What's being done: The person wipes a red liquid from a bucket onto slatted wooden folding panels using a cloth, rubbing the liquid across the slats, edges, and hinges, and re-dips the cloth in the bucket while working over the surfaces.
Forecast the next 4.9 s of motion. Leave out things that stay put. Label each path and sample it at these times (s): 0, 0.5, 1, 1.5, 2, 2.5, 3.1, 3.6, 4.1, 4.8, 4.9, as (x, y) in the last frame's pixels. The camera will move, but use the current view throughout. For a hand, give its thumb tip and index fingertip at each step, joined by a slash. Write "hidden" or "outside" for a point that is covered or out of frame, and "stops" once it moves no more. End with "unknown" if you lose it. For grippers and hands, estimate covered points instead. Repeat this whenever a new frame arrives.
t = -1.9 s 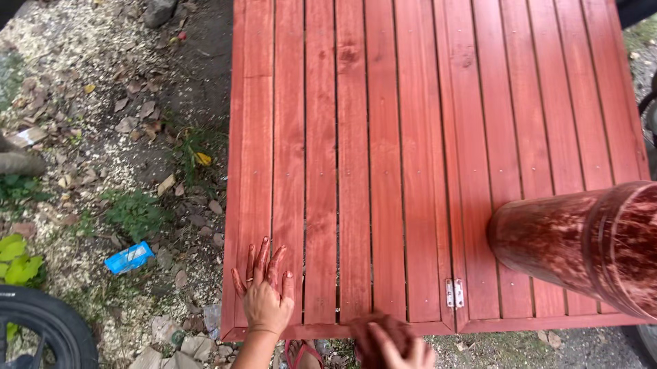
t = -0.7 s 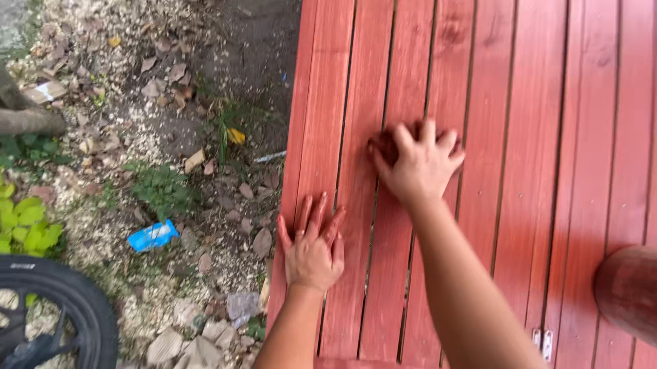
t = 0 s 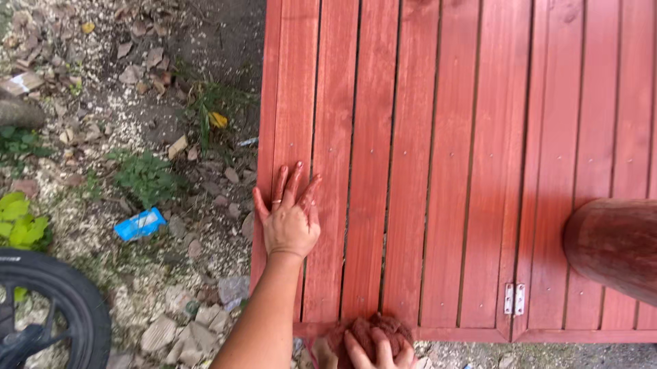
red-stained cloth: (372, 336) (386, 279) (404, 104) (384, 323) (387, 254) (403, 73) outside outside (365, 141) outside outside
left hand: (310, 206)/(318, 177) (308, 211)/(316, 177) (310, 208)/(318, 179) (310, 209)/(318, 178) (324, 170)/(326, 144) (331, 31)/(332, 3) (332, 26)/outside (330, 31)/outside stops
right hand: (357, 351)/(355, 335) (361, 288)/(378, 257) (382, 117)/(393, 94) (357, 331)/(370, 313) (353, 247)/(369, 232) (361, 75)/(376, 59) outside outside (341, 129)/(356, 113) outside outside

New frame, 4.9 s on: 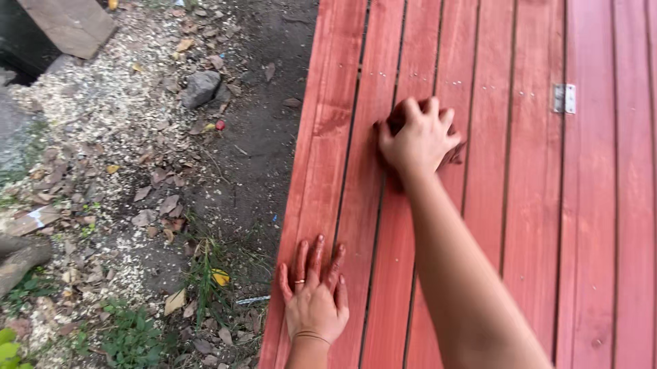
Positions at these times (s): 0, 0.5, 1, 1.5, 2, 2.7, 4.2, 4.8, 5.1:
red-stained cloth: (416, 131) (390, 297) outside (413, 262) (418, 126) (407, 302) outside outside outside
left hand: (339, 279)/(341, 243) (336, 276)/(339, 241) (335, 274)/(339, 242) (336, 279)/(339, 243) (336, 278)/(340, 243) (335, 262)/(339, 230) outside outside outside
right hand: (381, 127)/(401, 115) (361, 290)/(375, 273) outside (379, 265)/(406, 232) (394, 136)/(407, 109) (386, 322)/(396, 288) outside outside outside

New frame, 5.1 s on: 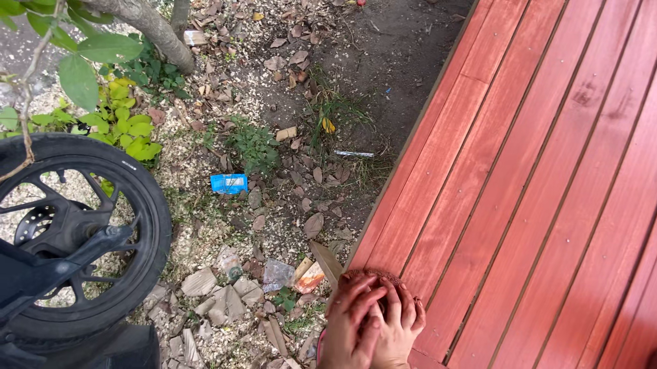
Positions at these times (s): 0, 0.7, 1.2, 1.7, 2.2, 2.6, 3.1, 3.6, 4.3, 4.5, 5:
red-stained cloth: (372, 290) (377, 290) (377, 303) (391, 290) (430, 192) (444, 182) (380, 340) (372, 340) (362, 309) (363, 299) (413, 215)
left hand: (375, 316)/(377, 291) (367, 292)/(375, 281) (406, 329)/(400, 292) (424, 300)/(414, 268) (466, 205)/(457, 176) (476, 188)/(457, 165) (398, 361)/(394, 334) (386, 355)/(376, 323) (332, 326)/(333, 296) (335, 308)/(338, 286) (439, 226)/(399, 189)
right hand: (364, 304)/(371, 286) (367, 305)/(369, 290) (436, 325)/(439, 311) (462, 288)/(463, 272) (525, 259)/(528, 246) (533, 269)/(529, 260) (454, 340)/(452, 328) (413, 346)/(424, 330) (342, 339)/(372, 308) (337, 310)/(354, 297) (383, 215)/(403, 195)

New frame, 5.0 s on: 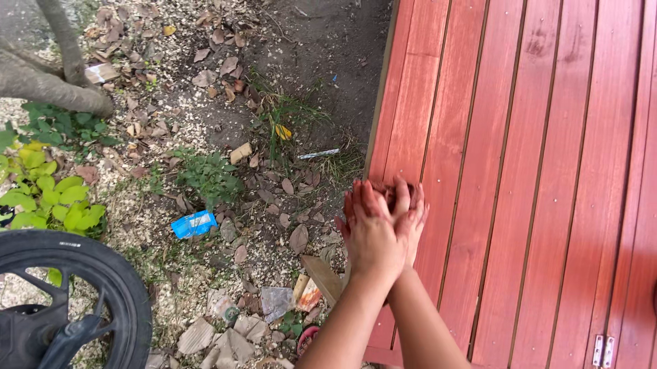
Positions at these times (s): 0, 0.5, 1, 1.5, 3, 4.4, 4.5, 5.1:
red-stained cloth: (384, 205) (405, 104) (420, 5) outside (384, 227) (429, 215) (433, 197) (450, 60)
left hand: (413, 210)/(362, 182) (427, 95)/(380, 73) outside outside (401, 236)/(368, 203) (471, 218)/(440, 172) (477, 191)/(452, 147) (493, 30)/outside
right hand: (353, 213)/(368, 185) (360, 113)/(382, 73) (386, 9)/outside outside (363, 240)/(365, 214) (399, 222)/(409, 207) (402, 203)/(412, 188) (425, 66)/(436, 48)

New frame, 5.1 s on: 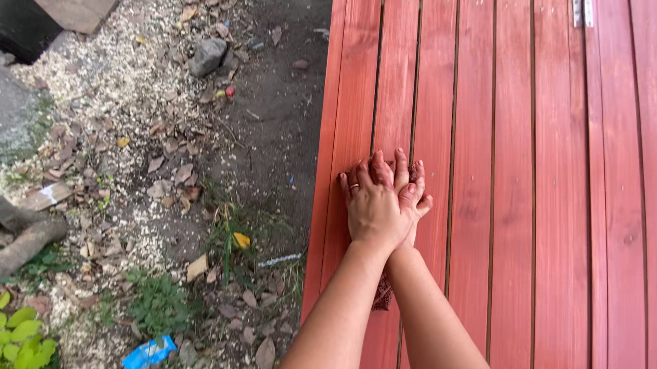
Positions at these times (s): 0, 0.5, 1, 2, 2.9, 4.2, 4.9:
red-stained cloth: (385, 195) (391, 111) (393, 56) (374, 212) outside outside outside
left hand: (418, 177)/(372, 140) (422, 70)/(379, 46) (429, 1)/outside (412, 208)/(378, 168) outside outside outside
right hand: (364, 193)/(374, 170) (365, 101)/(379, 74) (365, 48)/(380, 13) (352, 223)/(362, 181) outside outside outside

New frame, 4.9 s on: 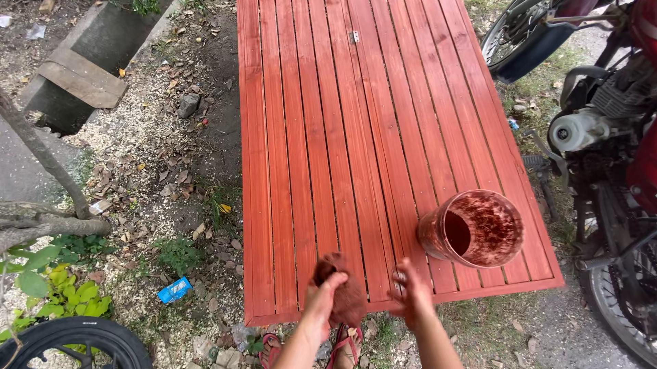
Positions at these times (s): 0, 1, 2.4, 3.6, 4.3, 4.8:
red-stained cloth: (341, 290) (324, 352) (253, 343) (299, 291) (331, 264) (276, 235)
red-stained bucket: (473, 230) (473, 230) (473, 230) (473, 230) (449, 237) (359, 248)
left hand: (345, 271)/(345, 270) (326, 344)/(319, 328) (244, 344)/(233, 335) (307, 284)/(291, 268) (343, 262)/(329, 246) (282, 223)/(277, 220)
right hand: (405, 261)/(400, 267) (357, 328)/(378, 311) (278, 318)/(283, 290) (454, 251)/(438, 264) (435, 263)/(434, 260) (354, 280)/(352, 282)

